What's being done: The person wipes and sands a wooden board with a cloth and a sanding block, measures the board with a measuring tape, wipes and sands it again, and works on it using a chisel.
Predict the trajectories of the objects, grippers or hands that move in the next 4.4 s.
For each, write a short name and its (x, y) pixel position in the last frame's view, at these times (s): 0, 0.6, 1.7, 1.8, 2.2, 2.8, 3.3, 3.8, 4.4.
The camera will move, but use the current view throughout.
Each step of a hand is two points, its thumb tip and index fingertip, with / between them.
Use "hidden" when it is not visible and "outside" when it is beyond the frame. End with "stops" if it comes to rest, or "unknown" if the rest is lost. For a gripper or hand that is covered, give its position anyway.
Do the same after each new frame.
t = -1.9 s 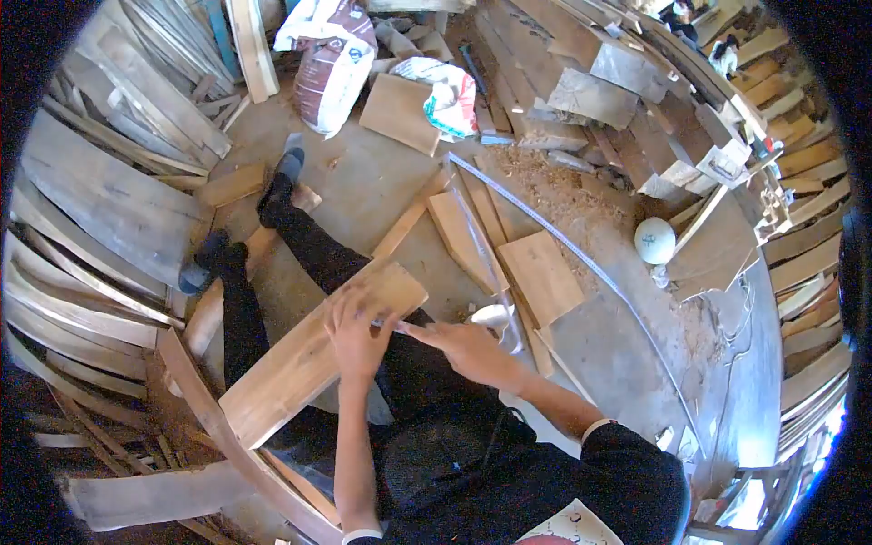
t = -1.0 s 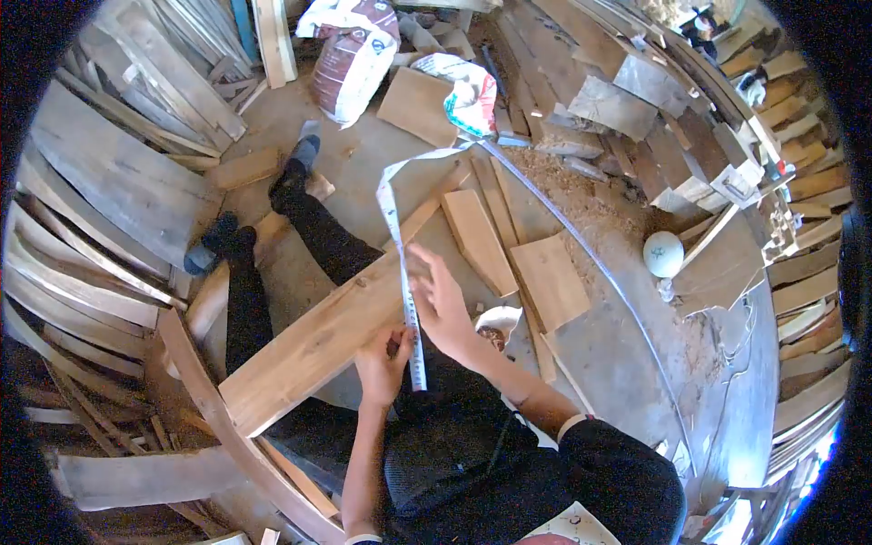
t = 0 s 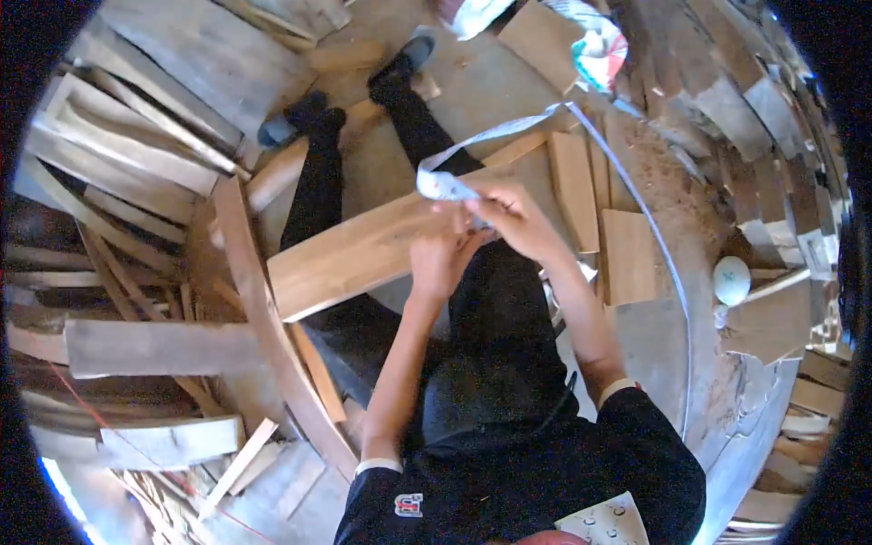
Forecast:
measuring tape: (484, 136) (482, 137) (482, 138) (484, 139) (485, 160) (534, 143) (549, 180) (513, 164) (499, 178)
left hand: (482, 237)/(464, 235) (480, 248)/(465, 241) (471, 250)/(461, 244) (467, 250)/(460, 246) (462, 249)/(461, 243) (483, 259)/(486, 232) (380, 299)/(381, 277) (329, 311)/(321, 295) (305, 315)/(300, 309)
right hand: (466, 202)/(443, 196) (465, 214)/(452, 226) (459, 219)/(452, 230) (458, 222)/(451, 229) (450, 249)/(449, 237) (491, 215)/(495, 207) (461, 241)/(460, 230) (425, 247)/(426, 288) (517, 132)/(523, 153)

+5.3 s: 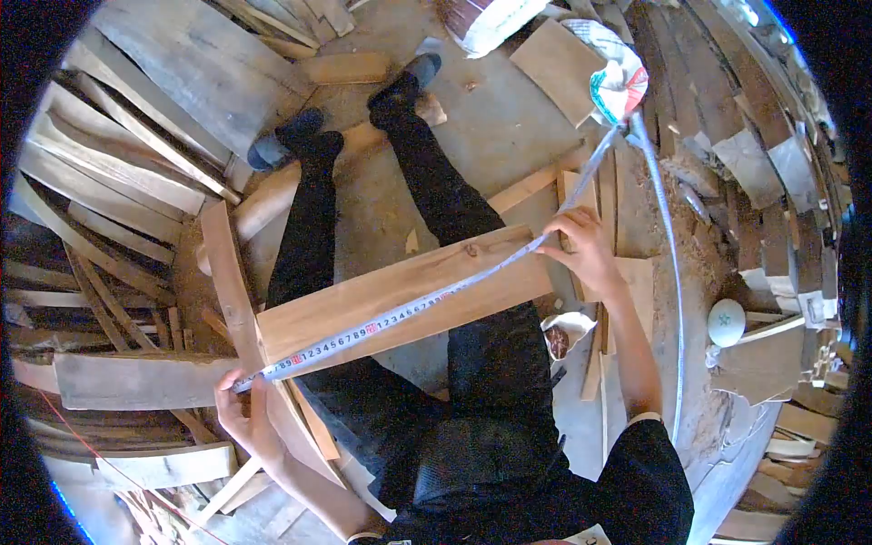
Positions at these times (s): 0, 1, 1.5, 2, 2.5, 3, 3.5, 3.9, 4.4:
measuring tape: (470, 281) (475, 267) stops
left hand: (255, 378)/(238, 368) (270, 352)/(252, 336) (264, 345)/(255, 329) (260, 334)/(251, 305) (278, 301)/(254, 293) (282, 301)/(271, 295) (286, 299)/(275, 296) (286, 305)/(274, 298) (267, 321)/(259, 338)
right hand: (542, 251)/(551, 235) (552, 250)/(555, 243) (510, 215)/(523, 219) (507, 215)/(525, 224) (508, 216)/(520, 220) (510, 218)/(512, 231) (518, 215)/(538, 238) (515, 231)/(529, 241) (531, 212)/(522, 223)

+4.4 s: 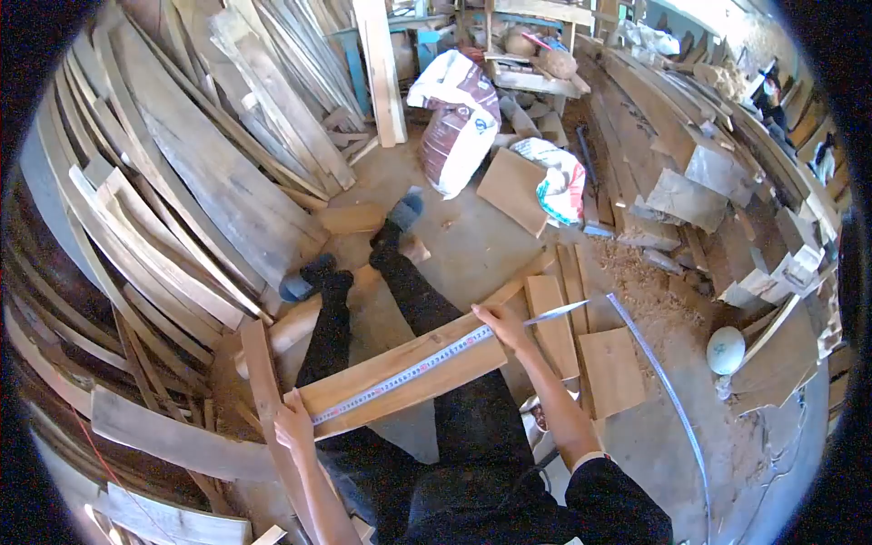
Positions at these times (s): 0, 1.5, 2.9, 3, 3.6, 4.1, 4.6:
light wooden board with a knot: (401, 377) (395, 388) (390, 391) (390, 393) (406, 384) (404, 387) (403, 391)
left hand: (296, 392)/(288, 409) (301, 383)/(299, 375) (281, 391)/(274, 406) (282, 392)/(278, 408) (294, 391)/(285, 397) stops
right hand: (475, 307)/(476, 318) (458, 329)/(476, 335) (453, 335)/(474, 345) (455, 334)/(474, 343) (478, 313)/(491, 327) (486, 320)/(480, 335) (484, 327)/(476, 333)

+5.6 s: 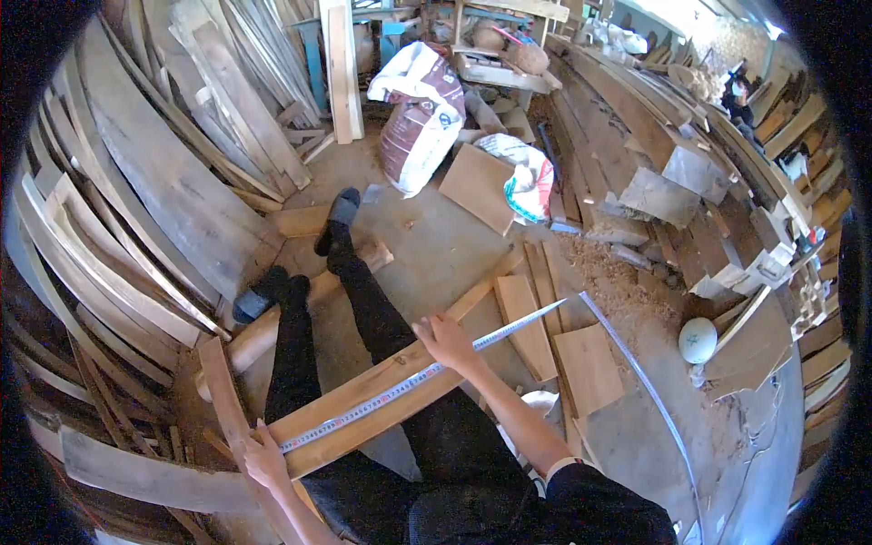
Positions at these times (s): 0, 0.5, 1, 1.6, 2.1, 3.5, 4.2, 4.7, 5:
measuring tape: (409, 384) (410, 381) (415, 377) (422, 376) (432, 398) (503, 407) (504, 407) stops
left hand: (260, 422)/(252, 433) (258, 425)/(250, 437) (245, 434)/(239, 434) (218, 441)/(215, 443) (227, 451)/(216, 447) (379, 452)/(380, 446) (382, 442)/(387, 441) (382, 435)/(388, 430) (386, 439)/(384, 427)
right hand: (416, 327)/(428, 322) (419, 320)/(432, 332) (443, 339)/(461, 347) (455, 337)/(463, 339) (473, 349)/(485, 362) (536, 361)/(550, 366) (568, 345)/(574, 342) stops

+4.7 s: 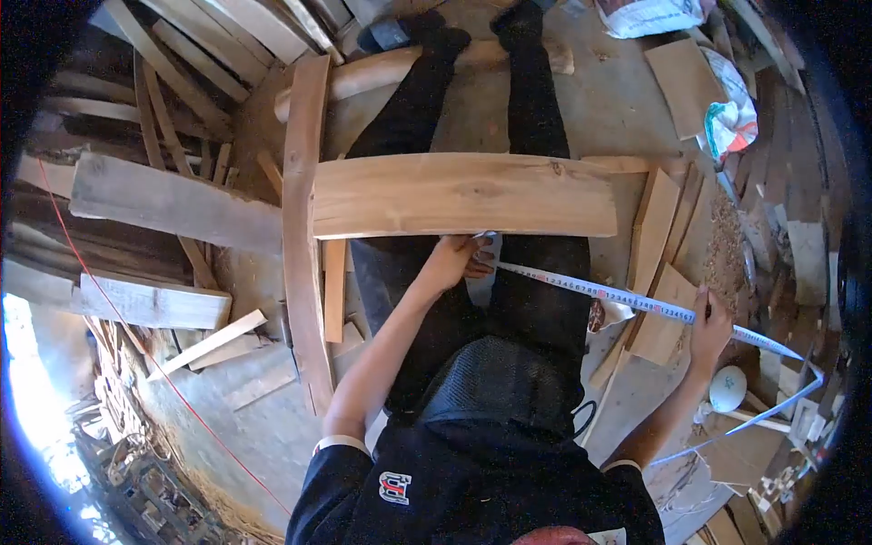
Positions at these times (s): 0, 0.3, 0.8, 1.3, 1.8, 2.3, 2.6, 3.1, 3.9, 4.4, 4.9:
measuring tape: (627, 297) (627, 298) (632, 299) (629, 311) (572, 221) (568, 210) (583, 212) (573, 203) (583, 195) (573, 193) (568, 170)
light wooden board with a knot: (463, 195) (463, 195) (463, 195) (463, 195) (463, 195) (477, 197) (480, 199) (475, 203) (479, 205) stops
left hand: (481, 236)/(487, 234) (479, 242)/(482, 227) (478, 237)/(487, 230) (492, 272)/(488, 261) (346, 181)/(269, 168) (356, 185)/(342, 156) (351, 186)/(333, 156) (329, 191)/(304, 152) (358, 164)/(341, 138) (364, 164)/(348, 141) (356, 162)/(347, 143)
right hand: (703, 292)/(705, 292) (704, 290)/(704, 288) (701, 291)/(701, 292) (699, 296)/(702, 293) (646, 217)/(645, 218) unknown

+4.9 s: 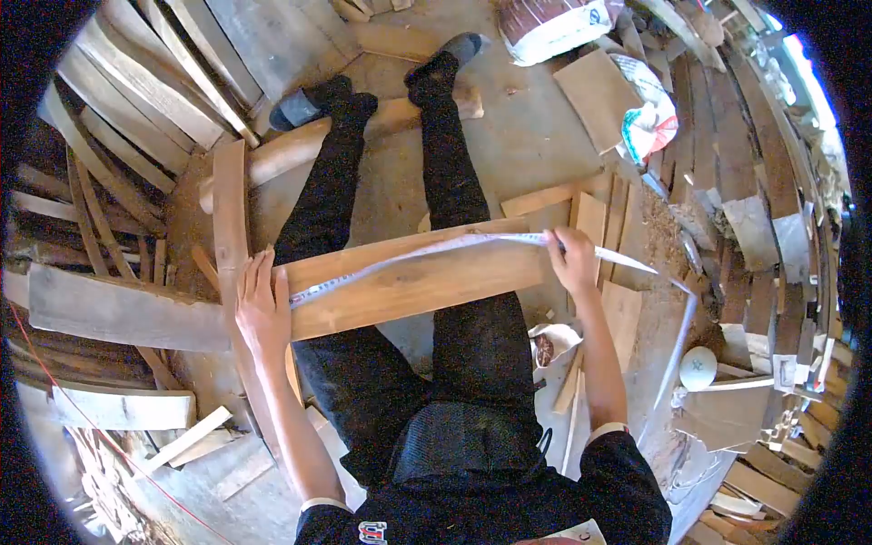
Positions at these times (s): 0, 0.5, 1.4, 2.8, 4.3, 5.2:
measuring tape: (484, 238) (475, 221) (478, 228) (484, 241) (468, 243) (470, 242)
left hand: (280, 271)/(268, 251) (271, 272)/(270, 253) (272, 254)/(272, 254) stops
right hand: (545, 235)/(556, 244) (526, 217)/(526, 230) (528, 220)/(536, 233) (516, 211)/(530, 225) (520, 204)/(511, 216) (522, 203)/(505, 212)

